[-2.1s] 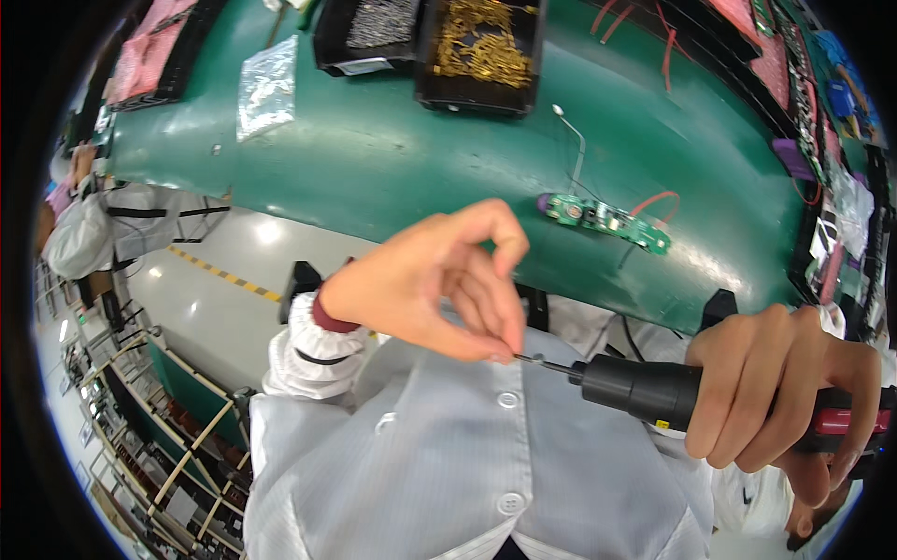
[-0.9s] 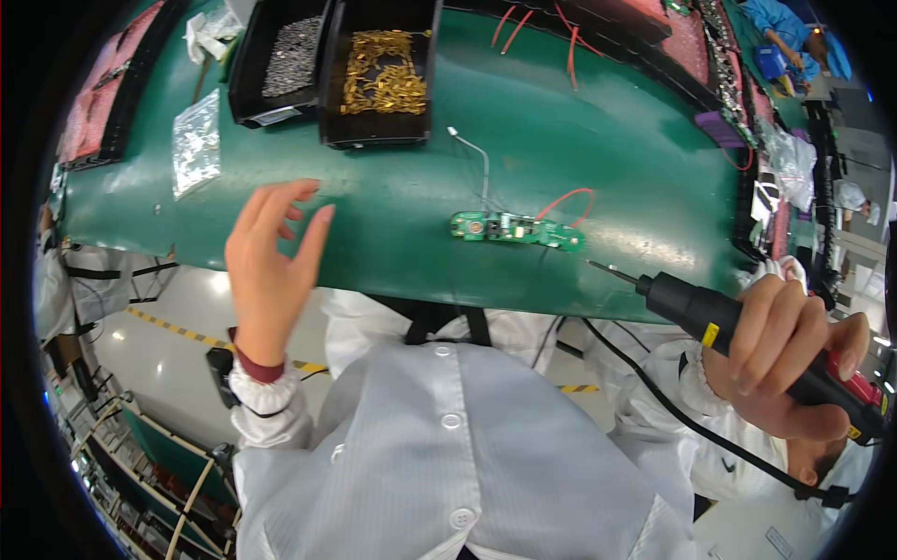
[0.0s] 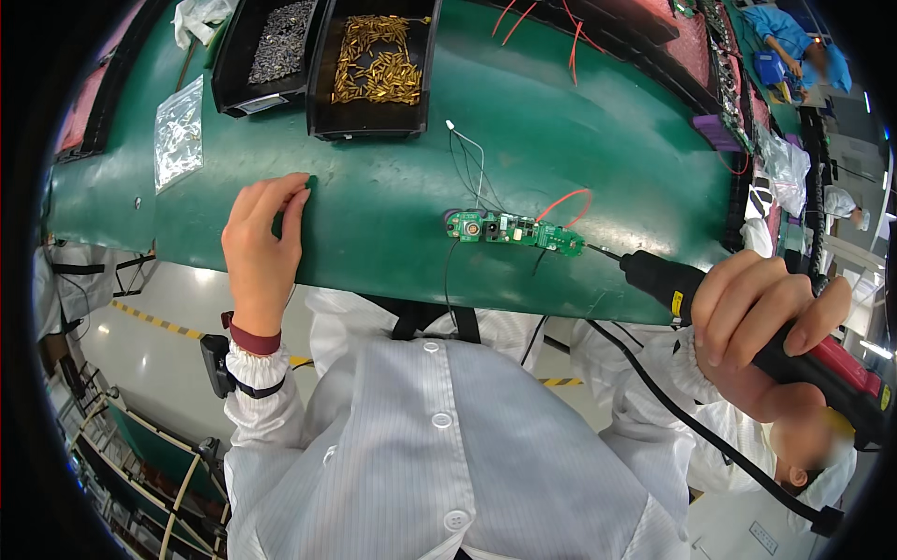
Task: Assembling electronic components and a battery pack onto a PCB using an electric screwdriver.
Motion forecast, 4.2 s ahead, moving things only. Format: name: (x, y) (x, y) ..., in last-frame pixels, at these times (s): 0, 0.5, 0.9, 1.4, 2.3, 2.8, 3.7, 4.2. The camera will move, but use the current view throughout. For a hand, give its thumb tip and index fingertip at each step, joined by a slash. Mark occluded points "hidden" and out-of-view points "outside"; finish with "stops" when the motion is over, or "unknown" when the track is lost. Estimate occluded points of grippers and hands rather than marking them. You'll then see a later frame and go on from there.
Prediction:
black and red electric screwdriver: (743, 325) (742, 318) (740, 320) (746, 320) (679, 377) (672, 398) (718, 367) (766, 375)
left hand: (298, 196)/(301, 178) (290, 204)/(295, 179) (285, 200)/(291, 180) (302, 199)/(296, 166) (410, 280)/(432, 290) (433, 328)/(431, 310) (473, 297)/(478, 272) (531, 260)/(547, 216)
right hand: (803, 443)/(801, 338) (786, 462)/(799, 320) (775, 463)/(796, 323) (830, 445)/(824, 385) (775, 497)/(795, 426) (765, 496)/(775, 447) (762, 433)/(748, 367) (789, 438)/(791, 374)

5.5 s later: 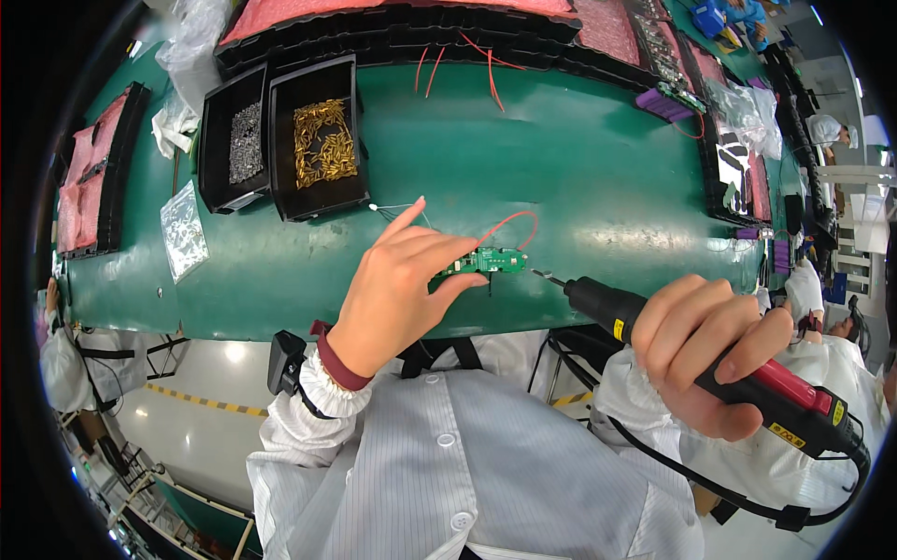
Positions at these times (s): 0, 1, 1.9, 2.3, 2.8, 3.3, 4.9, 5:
black and red electric screwdriver: (701, 350) (698, 311) (693, 310) (699, 299) (693, 298) (687, 279) (634, 315) (634, 315)
right hand: (742, 458)/(733, 370) (714, 426)/(690, 293) (693, 405)/(696, 283) (725, 384)/(721, 270) (716, 395)/(709, 290) (703, 379)/(685, 249) (613, 462)/(593, 352) (613, 462)/(592, 355)

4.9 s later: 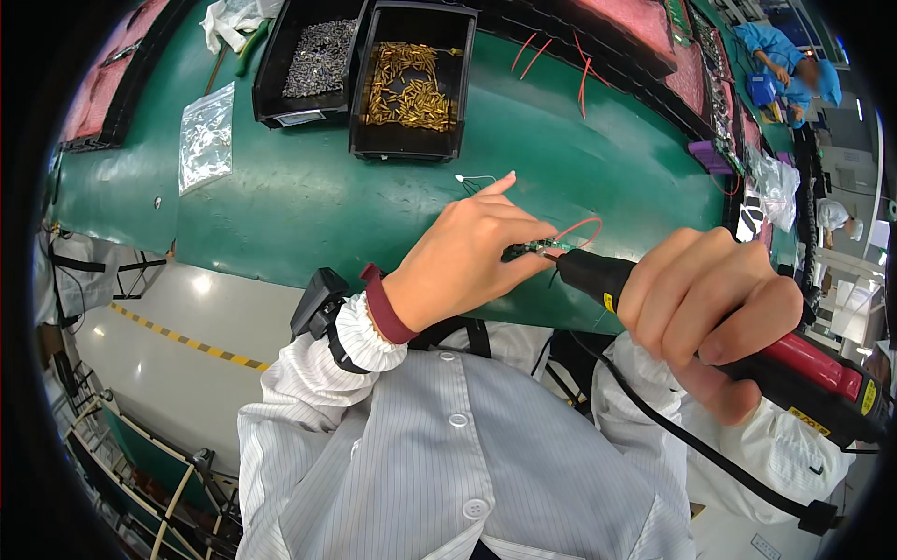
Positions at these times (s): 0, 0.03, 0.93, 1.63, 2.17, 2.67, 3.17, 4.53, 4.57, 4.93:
black and red electric screwdriver: (715, 336) (714, 336) (722, 338) (776, 365) (677, 265) (642, 223) (654, 230) stops
purple battery pack with green circuit board: (519, 249) (518, 249) (527, 251) (537, 244) (533, 234) (576, 248) (614, 211) hidden hidden hidden
purple battery pack with green circuit board: (713, 157) (713, 157) (713, 157) (713, 157) (713, 157) (713, 157) (713, 157) (713, 157) (713, 157) (705, 173)
left hand: (526, 254)/(555, 237) (527, 255)/(556, 237) (524, 258)/(556, 240) (527, 260)/(542, 226) (530, 239)/(501, 225) (566, 252)/(557, 232) (586, 220)/(582, 178) (467, 283)/(478, 254) (468, 282)/(481, 252) (498, 277)/(501, 241)
right hand: (728, 437)/(720, 356) (727, 437)/(719, 357) (673, 457)/(670, 373) (756, 474)/(732, 389) (662, 269)/(676, 247) (648, 234)/(638, 210) (643, 245)/(641, 209) (757, 187)/(767, 171) (733, 176)/(742, 149) (717, 194)/(725, 170)

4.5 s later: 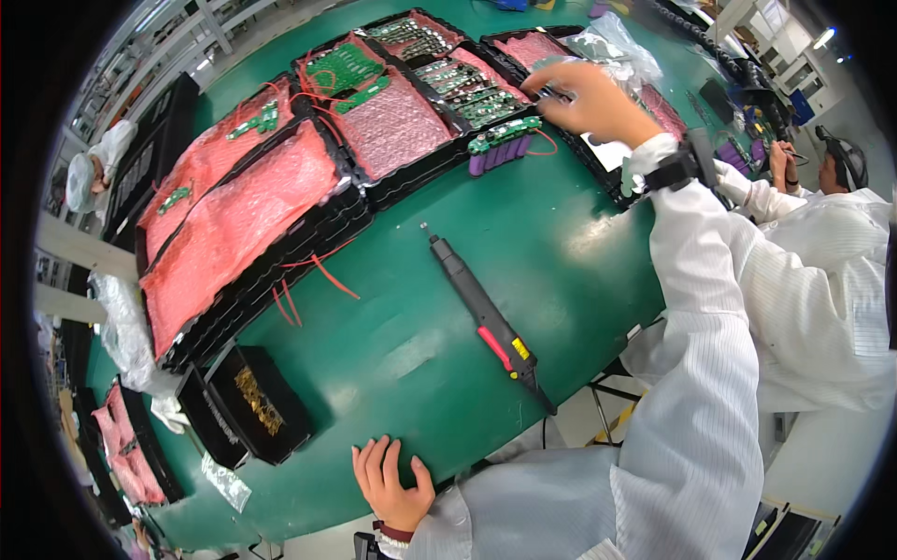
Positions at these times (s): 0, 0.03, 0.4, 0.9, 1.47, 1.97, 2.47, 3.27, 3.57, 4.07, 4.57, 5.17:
purple battery pack with green circuit board: (503, 146) (503, 146) (509, 172) (285, 499) (143, 463) (143, 476) stops
left hand: (411, 462)/(397, 444) (411, 461)/(398, 442) (410, 459)/(385, 443) (283, 514)/(281, 512) (142, 469)/(141, 468) (152, 497)/(139, 486) (301, 490)/(290, 476) (310, 496)/(306, 485) (311, 498)/(308, 487) (311, 498)/(310, 489) (320, 497)/(315, 484) (323, 499)/(317, 488)
right hand: (579, 97)/(570, 68) (543, 127)/(523, 91) (538, 177)/(515, 151) (318, 494)/(272, 472) (398, 394)/(368, 354) (539, 333)/(542, 307) (485, 344)/(498, 300) (488, 334)/(510, 302) (482, 335)/(516, 314) (485, 337)/(523, 317) (482, 335)/(533, 321) (490, 322)/(536, 312)

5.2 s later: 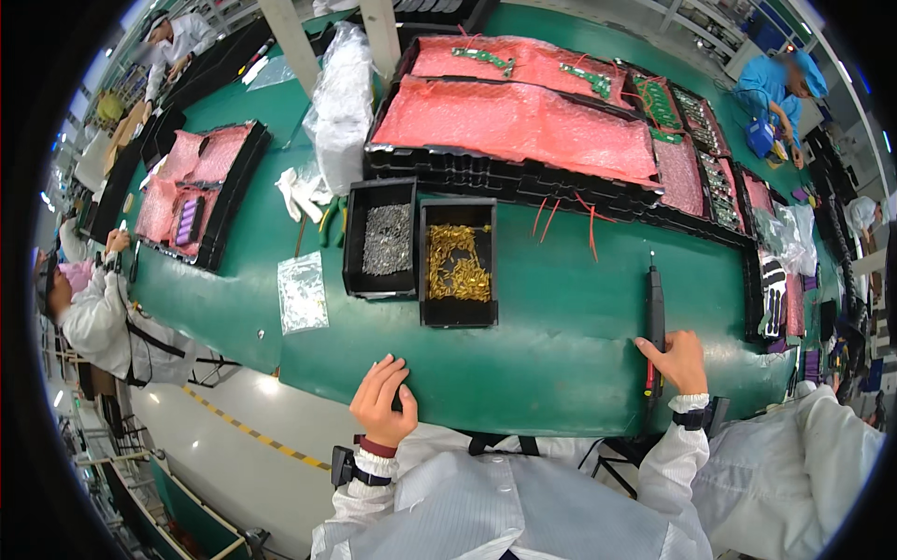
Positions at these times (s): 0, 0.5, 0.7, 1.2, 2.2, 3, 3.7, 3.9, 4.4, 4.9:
left hand: (400, 386)/(404, 373) (444, 336)/(422, 291) (443, 318)/(430, 276) (438, 313)/(429, 293) (423, 352)/(414, 338) (429, 346)/(414, 359) (419, 341)/(417, 334) (420, 341)/(416, 333) (411, 342)/(413, 334) (420, 344)/(415, 336)
right hand: (639, 344)/(666, 360) (643, 342)/(668, 361) (643, 343)/(669, 361) (643, 341)/(668, 361) (636, 340)/(659, 358) (629, 338)/(651, 357) (629, 336)/(648, 351) (628, 335)/(648, 352) stops

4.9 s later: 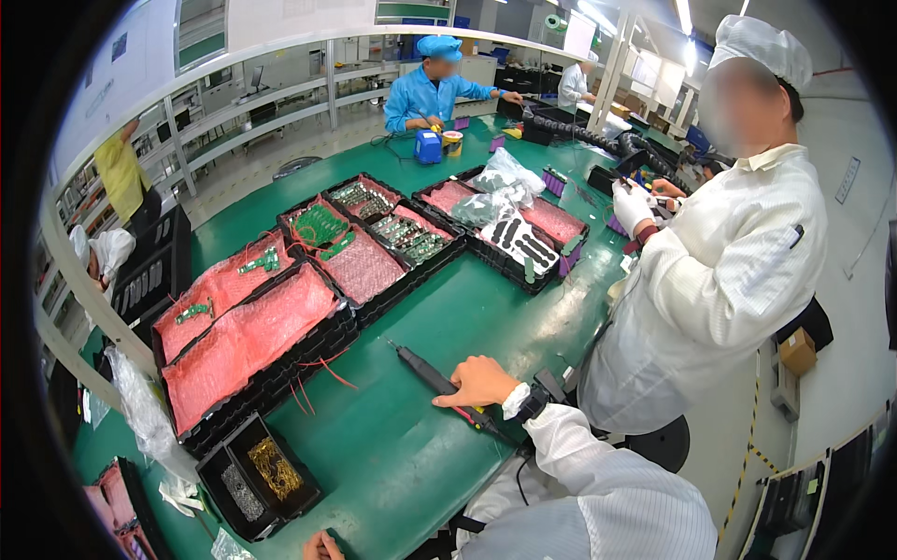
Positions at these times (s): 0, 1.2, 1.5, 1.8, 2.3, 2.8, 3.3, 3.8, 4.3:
left hand: (328, 538)/(323, 535) (324, 541)/(329, 541) (324, 547)/(326, 549) (315, 536)/(310, 525) (299, 541)/(300, 532) (319, 536)/(329, 537) (321, 529)/(320, 533) stops
right hand: (436, 403)/(476, 391) (437, 403)/(475, 393) (434, 405)/(466, 395) (457, 386)/(491, 377) (455, 380)/(487, 367) (456, 378)/(488, 368) (458, 377)/(489, 365) (455, 382)/(487, 372) (456, 384)/(488, 373)

